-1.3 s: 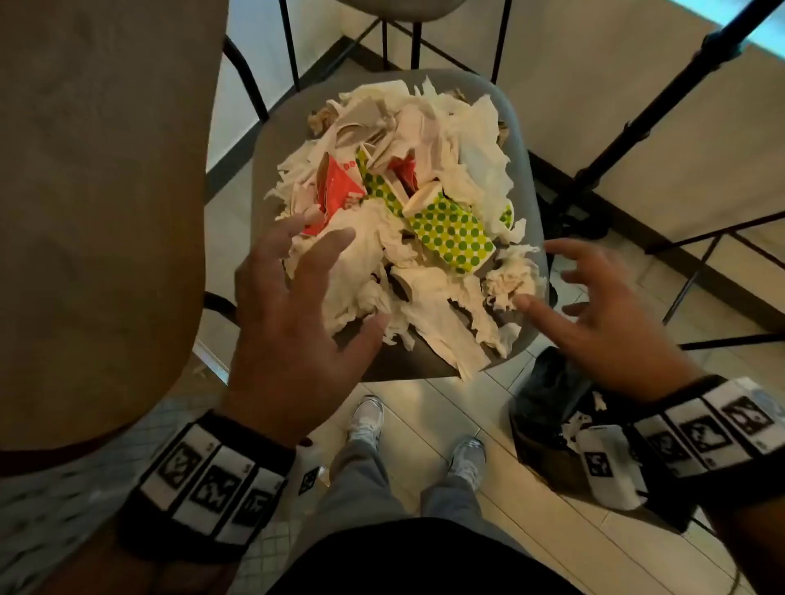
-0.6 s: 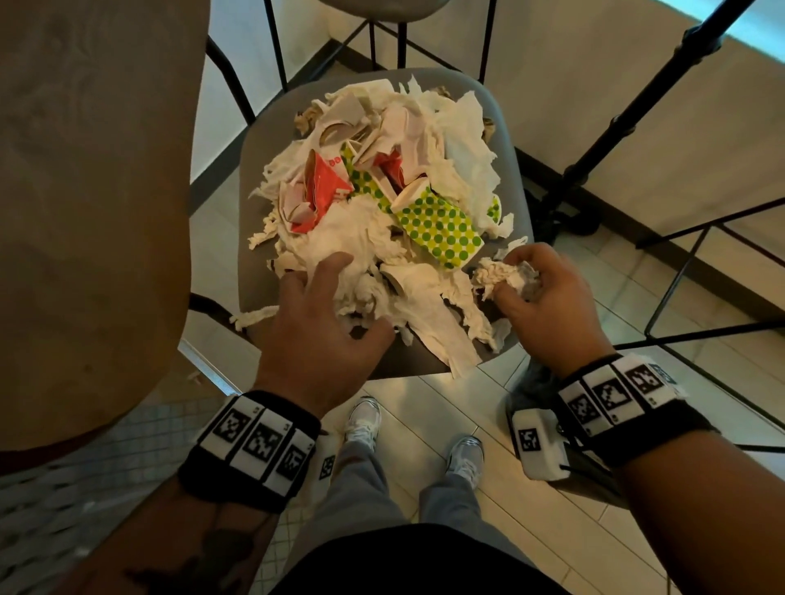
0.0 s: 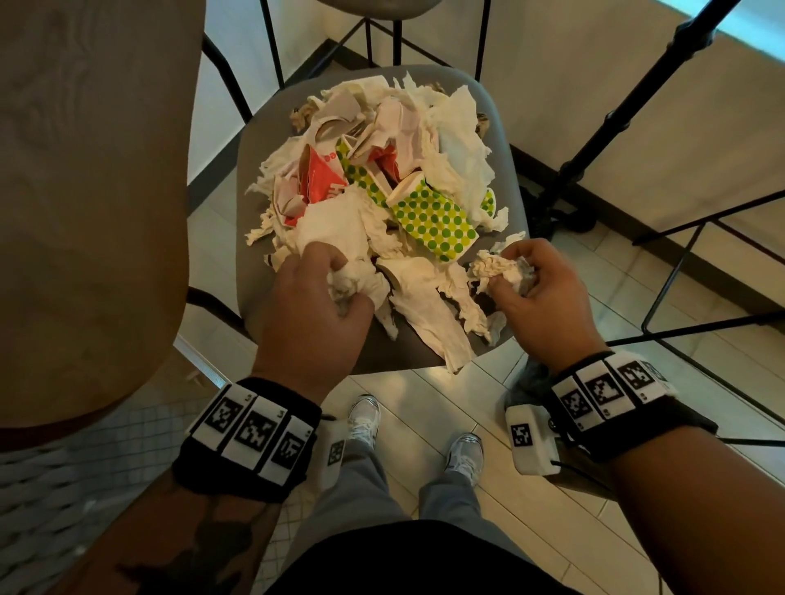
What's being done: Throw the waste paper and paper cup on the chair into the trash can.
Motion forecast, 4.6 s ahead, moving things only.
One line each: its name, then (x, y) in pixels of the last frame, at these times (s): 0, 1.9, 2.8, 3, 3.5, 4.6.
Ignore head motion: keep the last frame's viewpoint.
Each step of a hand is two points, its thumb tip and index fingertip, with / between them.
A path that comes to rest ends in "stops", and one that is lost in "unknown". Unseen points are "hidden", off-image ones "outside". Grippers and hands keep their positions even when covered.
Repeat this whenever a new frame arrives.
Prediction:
large white paper napkin: (340, 245) outside (642, 416) (617, 411) (637, 407) hidden
small crumpled white tissue: (498, 269) outside (660, 461) (644, 452) hidden hidden
left hand: (371, 291)/(345, 265) outside (632, 430)/(629, 414) (613, 426)/(607, 409) (618, 435)/(614, 401) (329, 246)/(315, 219)
right hand: (490, 278)/(501, 252) (769, 358)/outside (660, 465)/(665, 469) (646, 454)/(650, 459) (634, 446)/(649, 448) (495, 255)/(501, 209)

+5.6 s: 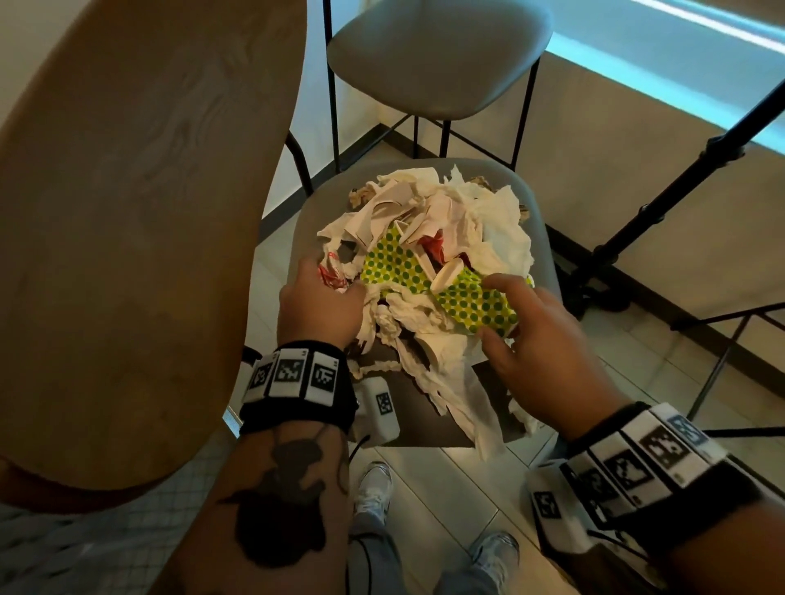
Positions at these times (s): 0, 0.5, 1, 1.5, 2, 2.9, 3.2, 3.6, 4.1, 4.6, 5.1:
crushed red and white Jollibee carton: (331, 276) (332, 241) (362, 200) (658, 241) (737, 510) (627, 495) (627, 495) hidden hidden hidden hidden
green dotted paper cup: (475, 298) (480, 294) (510, 268) outside outside (665, 575) stops
crushed white paper cup with barcode: (349, 338) (349, 338) (349, 338) (349, 338) (349, 338) (349, 338) (349, 338) (349, 338) (349, 338) (370, 329) (376, 315)
white paper cup with tissue: (450, 366) (450, 366) (450, 366) (450, 366) (450, 366) (450, 366) (450, 366) (450, 366) (450, 366) (448, 345) (474, 334)
left hand: (358, 275)/(325, 254) (364, 246)/(324, 216) (406, 201)/(355, 165) outside/(784, 241) outside (682, 590)/(668, 562) (600, 575)/(591, 537) (481, 508)/(479, 472) (397, 361)/(362, 287) (382, 348)/(365, 306) (398, 339)/(370, 296)
right hand: (478, 327)/(480, 278) (497, 313)/(493, 281) (545, 291)/(547, 251) outside outside outside outside (590, 494)/(585, 419) (433, 408)/(433, 331) (457, 375)/(450, 343) (476, 365)/(476, 342)

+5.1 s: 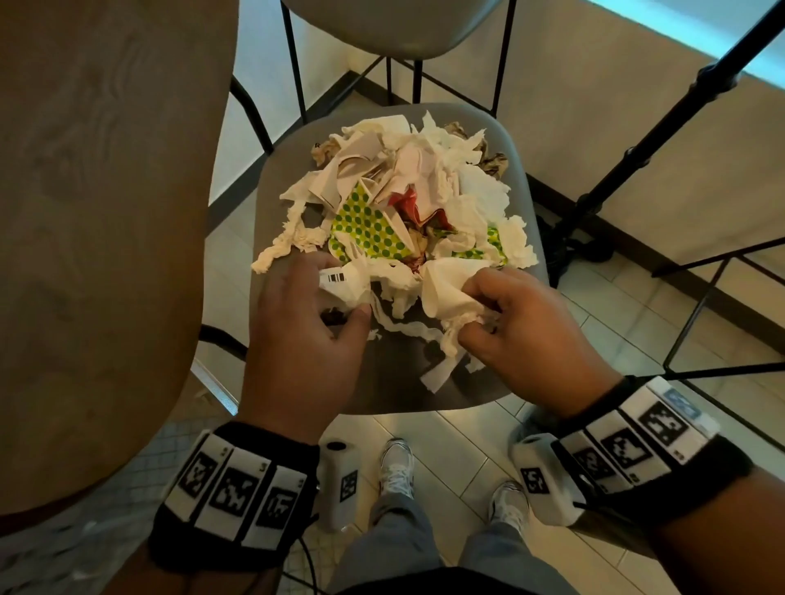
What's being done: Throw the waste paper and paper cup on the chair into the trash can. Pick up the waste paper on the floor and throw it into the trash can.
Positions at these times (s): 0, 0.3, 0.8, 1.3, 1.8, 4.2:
crushed white paper cup with barcode: (345, 283) (366, 280) outside outside (672, 470) hidden
white paper cup with tissue: (451, 297) (495, 294) outside outside (701, 512) hidden
left hand: (370, 307)/(337, 263) (396, 310)/(356, 258) outside outside (689, 501)/(665, 442) unknown
right hand: (454, 329)/(453, 305) (491, 327)/(498, 294) outside outside (704, 518)/(701, 518) unknown

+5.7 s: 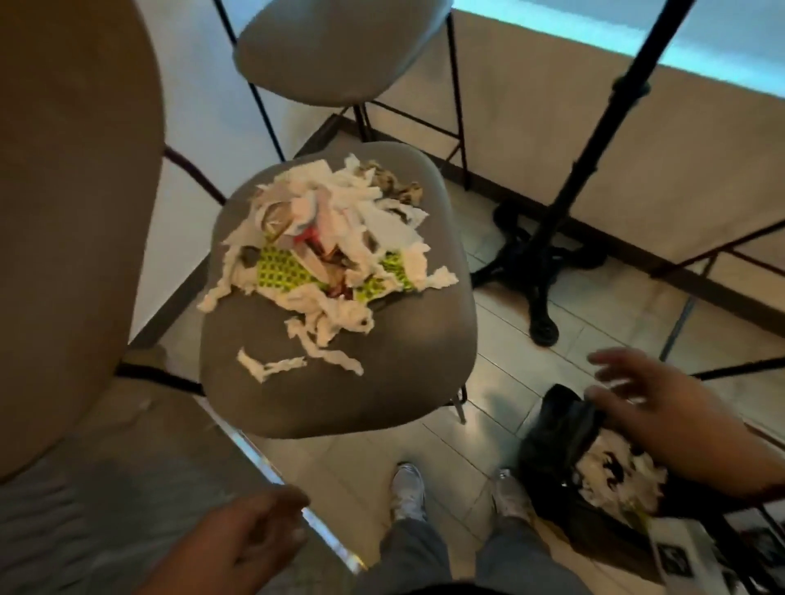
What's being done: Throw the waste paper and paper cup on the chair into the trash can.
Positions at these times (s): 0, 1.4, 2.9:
crumpled white tissue wad: (331, 315) (339, 337) (517, 415)
green dotted paper cup with tissue: (385, 277) (385, 287) outside
left hand: (309, 550)/(318, 508) (324, 332)/(325, 325) (513, 428)/(515, 413)
right hand: (585, 395)/(579, 362) (383, 302)/(391, 259) (778, 541)/outside

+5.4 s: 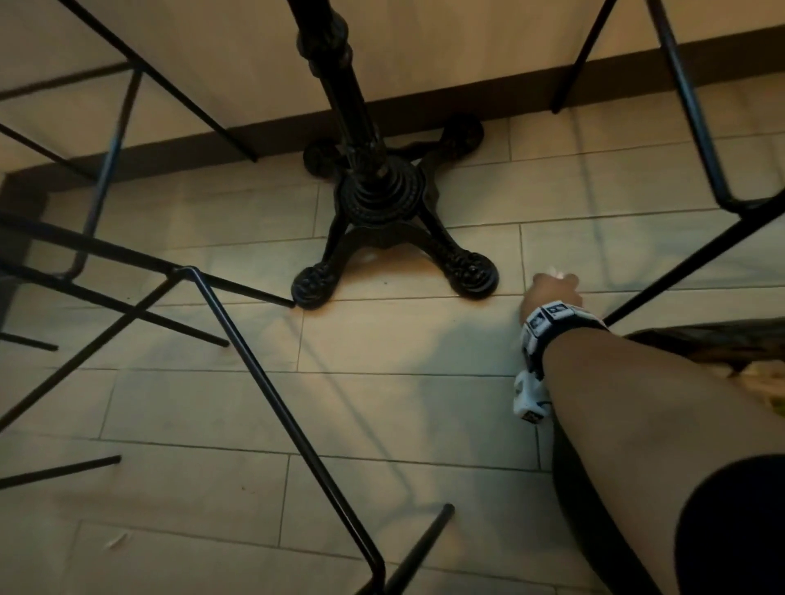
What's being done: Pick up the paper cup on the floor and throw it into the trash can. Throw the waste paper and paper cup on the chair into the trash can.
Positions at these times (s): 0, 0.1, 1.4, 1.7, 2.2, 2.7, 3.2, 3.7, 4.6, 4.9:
green dotted paper cup: hidden hidden hidden hidden hidden hidden hidden hidden (731, 455) (730, 480)

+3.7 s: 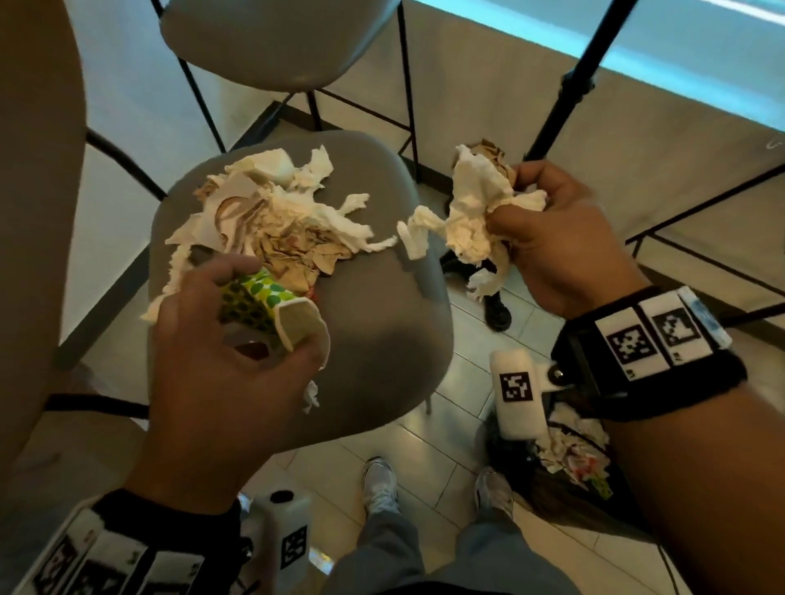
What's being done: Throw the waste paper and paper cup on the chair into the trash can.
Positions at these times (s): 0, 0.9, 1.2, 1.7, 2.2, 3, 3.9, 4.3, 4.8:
green dotted paper cup: (276, 313) (554, 428) (550, 445) stops
white tissue with brown paper wad: (478, 202) (674, 469) (652, 464) hidden hidden hidden hidden hidden hidden
crumpled brown paper: (300, 255) (300, 255) (300, 255) (300, 255) (300, 255) (304, 283) (252, 334) (242, 327) (418, 329)
bunch of torn white tissue: (313, 217) (313, 217) (313, 217) (313, 217) (313, 217) (307, 213) (352, 216) (378, 188) (599, 274)
left hand: (327, 346)/(268, 270) (636, 467)/(628, 419) (643, 485)/(607, 400) (581, 478)/(569, 443) (381, 407)/(372, 374) (318, 301)/(294, 263) (282, 358)/(251, 317) (273, 351)/(233, 309) (457, 400)/(427, 326)
right hand: (483, 227)/(491, 185) (687, 473)/(691, 468) (679, 479)/(671, 481) (632, 487)/(627, 485) (438, 273)/(431, 261) (299, 238)/(302, 241) (364, 193)/(358, 200) (400, 161)/(401, 171) (664, 265)/(647, 274)

